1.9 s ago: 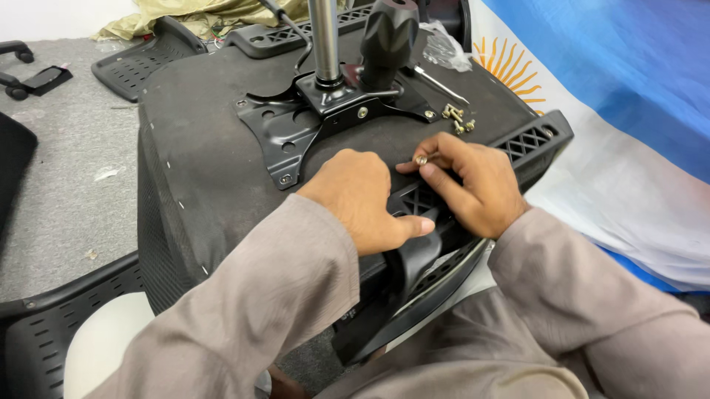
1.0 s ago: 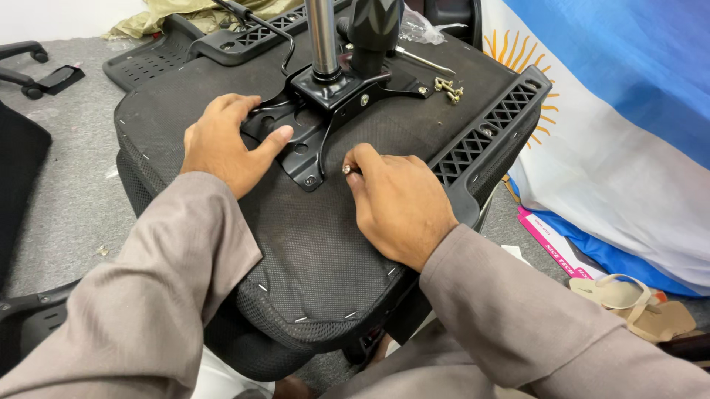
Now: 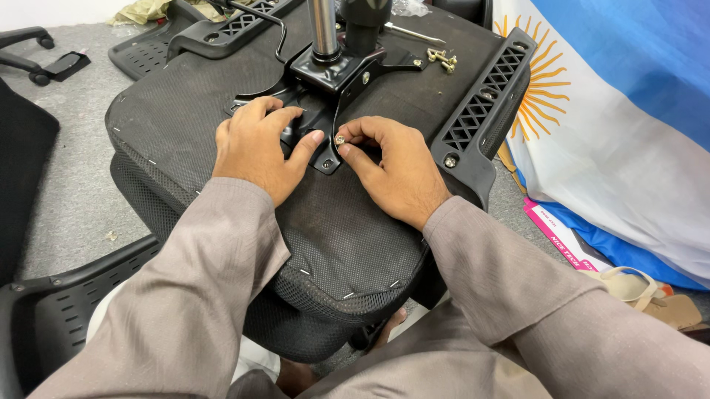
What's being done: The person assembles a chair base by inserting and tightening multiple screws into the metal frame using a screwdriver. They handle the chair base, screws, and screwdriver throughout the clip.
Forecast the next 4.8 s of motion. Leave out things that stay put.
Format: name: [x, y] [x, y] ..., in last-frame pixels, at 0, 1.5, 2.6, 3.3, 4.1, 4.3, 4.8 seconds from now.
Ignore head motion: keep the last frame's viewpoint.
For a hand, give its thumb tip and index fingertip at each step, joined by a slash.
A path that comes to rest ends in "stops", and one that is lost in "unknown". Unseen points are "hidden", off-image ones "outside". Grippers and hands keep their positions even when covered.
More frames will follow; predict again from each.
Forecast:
small metal screw: [339, 141] [328, 159] [328, 157] [321, 157] stops
left hand: [317, 138]/[296, 115] [309, 154]/[316, 143] [312, 158]/[317, 145] [309, 162]/[316, 144] stops
right hand: [344, 148]/[342, 137] [331, 159]/[320, 141] [326, 167]/[330, 149] [320, 166]/[313, 146] [315, 162]/[330, 151] [318, 162]/[315, 148] [316, 162]/[325, 150]

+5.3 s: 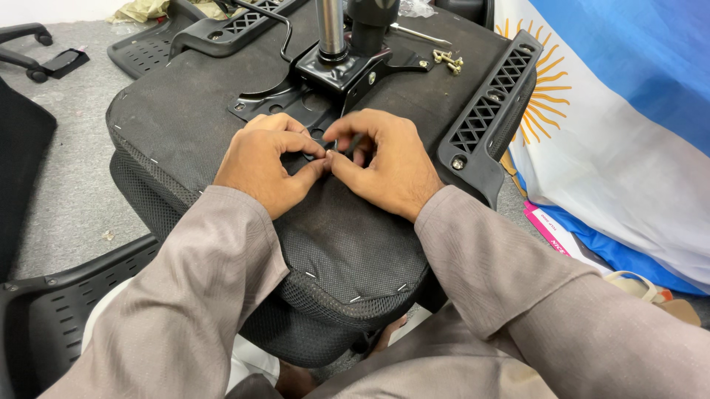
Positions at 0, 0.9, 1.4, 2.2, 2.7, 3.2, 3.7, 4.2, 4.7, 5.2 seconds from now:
right hand: [333, 163]/[334, 144] [320, 163]/[318, 149] [322, 162]/[330, 150] [325, 154]/[334, 146] [331, 162]/[319, 145] [335, 153]/[328, 138] [325, 162]/[322, 146] [325, 163]/[328, 148] [327, 156]/[333, 140] [323, 160]/[334, 149]

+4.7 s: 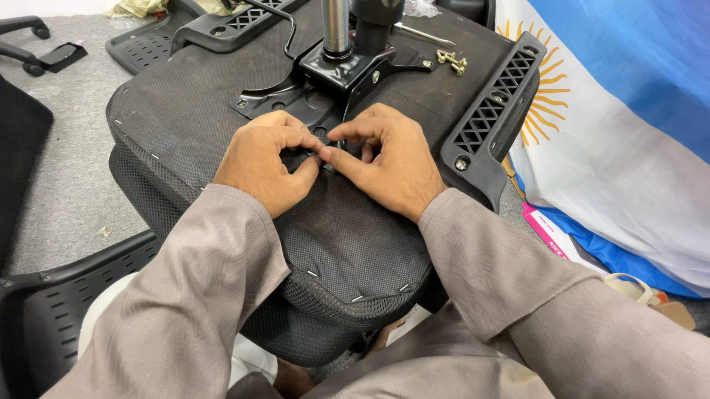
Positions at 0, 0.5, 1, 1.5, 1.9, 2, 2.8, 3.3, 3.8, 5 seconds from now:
right hand: [329, 156]/[335, 140] [324, 161]/[336, 149] [326, 163]/[323, 148] [326, 164]/[335, 153] [326, 161]/[339, 155] [330, 163]/[325, 145] [325, 163]/[348, 158] [327, 164]/[329, 152] [331, 155]/[347, 153] [329, 157]/[347, 158]

